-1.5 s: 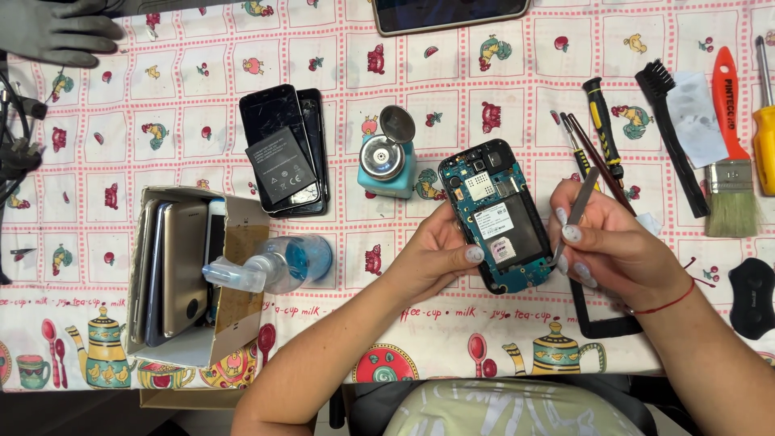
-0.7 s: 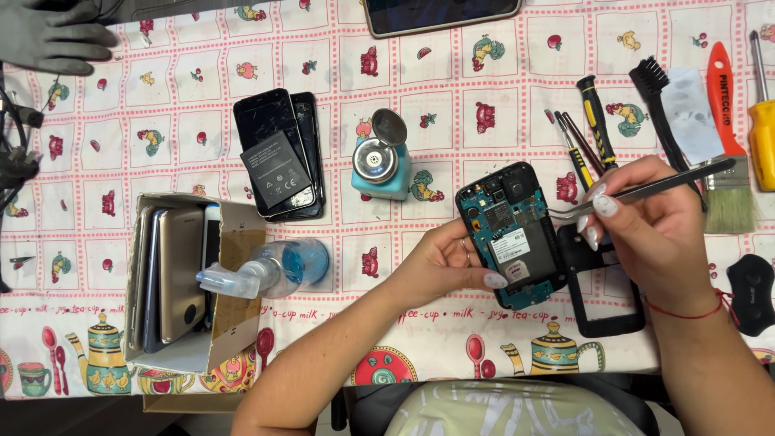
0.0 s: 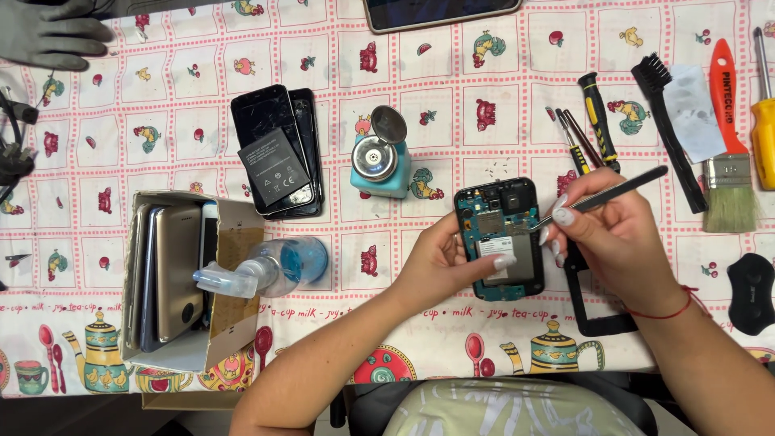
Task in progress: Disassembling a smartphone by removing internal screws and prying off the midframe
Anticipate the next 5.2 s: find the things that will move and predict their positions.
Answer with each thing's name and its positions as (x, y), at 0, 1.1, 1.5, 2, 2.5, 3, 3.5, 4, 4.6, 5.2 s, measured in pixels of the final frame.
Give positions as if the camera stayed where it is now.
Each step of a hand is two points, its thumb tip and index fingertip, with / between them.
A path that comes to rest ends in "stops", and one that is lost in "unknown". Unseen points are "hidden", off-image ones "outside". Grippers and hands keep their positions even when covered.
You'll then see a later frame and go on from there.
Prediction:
opened black smartphone body: (499, 240) (490, 234) (488, 234) (485, 233) (488, 236) (488, 240) (502, 272) (497, 272) (489, 267) (494, 272)
metal tweezers: (602, 197) (640, 205) (584, 241) (557, 268) (552, 274) (584, 238) (600, 191) (585, 230) (563, 267) (581, 254)
teal circuit board: (492, 228) (483, 222) (481, 220) (475, 217) (476, 218) (481, 224) (501, 257) (497, 257) (489, 248) (493, 253)
left hand: (502, 263)/(499, 223) (496, 248)/(489, 217) (495, 246)/(488, 213) (490, 244)/(481, 206) (494, 244)/(484, 211) (495, 254)/(490, 216) (505, 279)/(510, 260) (500, 277)/(507, 256) (500, 268)/(503, 237) (504, 273)/(507, 248)
right hand: (560, 216)/(570, 205) (583, 212)/(594, 205) (543, 229)/(544, 221) (523, 237)/(523, 234) (513, 232)/(517, 235) (547, 215)/(559, 219) (567, 205)/(583, 184) (546, 236)/(563, 223) (523, 244)/(528, 239) (533, 236)/(557, 240)

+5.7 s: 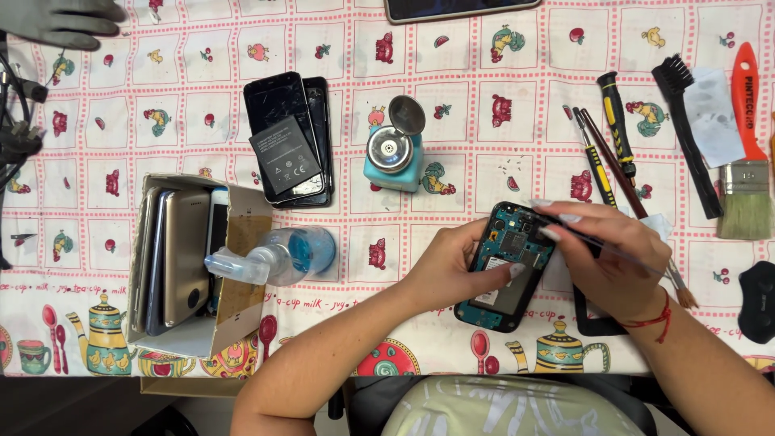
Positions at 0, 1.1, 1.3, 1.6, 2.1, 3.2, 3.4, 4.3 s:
opened black smartphone body: (506, 266) (495, 284) (491, 279) (485, 279) (483, 281) (490, 282) (493, 278) (499, 225)
metal tweezers: (598, 245) (591, 255) (584, 274) (574, 302) (570, 303) (568, 279) (567, 275) (630, 202)
teal circuit board: (507, 249) (496, 265) (492, 261) (489, 259) (486, 259) (492, 263) (491, 258) (493, 212)
left hand: (515, 271)/(520, 247) (502, 289)/(516, 270) (501, 286)/(510, 266) (494, 284)/(508, 258) (505, 281)/(509, 259) (503, 288)/(504, 269) (509, 280)/(510, 259) (500, 240)/(494, 209)
right hand: (551, 230)/(573, 226) (541, 259)/(538, 250) (537, 266)/(532, 255) (525, 264)/(516, 253) (510, 260)/(514, 256) (516, 259)/(520, 252) (517, 258)/(520, 248) (580, 205)/(585, 202)

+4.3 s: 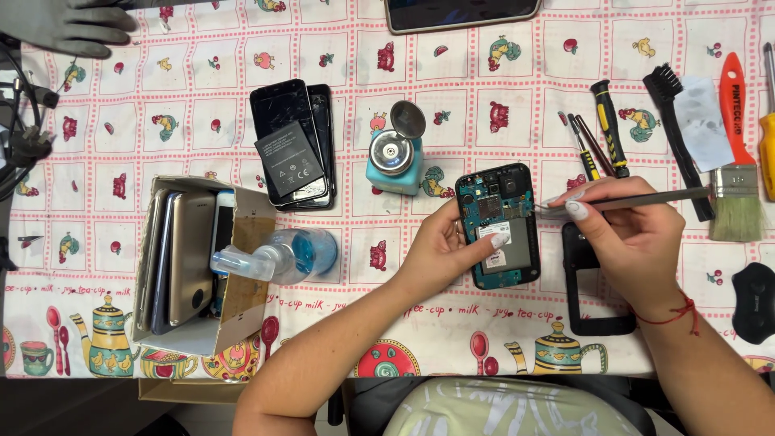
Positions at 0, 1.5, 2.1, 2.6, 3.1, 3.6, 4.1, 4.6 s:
metal tweezers: (624, 202) (613, 194) (636, 172) (743, 230) (743, 266) (744, 268) outside (713, 236)
teal circuit board: (492, 213) (497, 230) (542, 228) (646, 241) (650, 265) stops
left hand: (499, 240)/(493, 211) (501, 244)/(494, 208) (481, 223)/(486, 195) (471, 213)/(486, 199) (491, 235)/(493, 208) (491, 236)/(495, 212) (493, 238)/(497, 214) (495, 242)/(501, 219)
right hand: (576, 205)/(580, 203) (577, 207)/(582, 205) (611, 181)/(613, 181) (736, 219)/(745, 219) (745, 254)/(737, 259) (755, 262)/(730, 269) outside/(754, 261) (711, 257)/(728, 256)

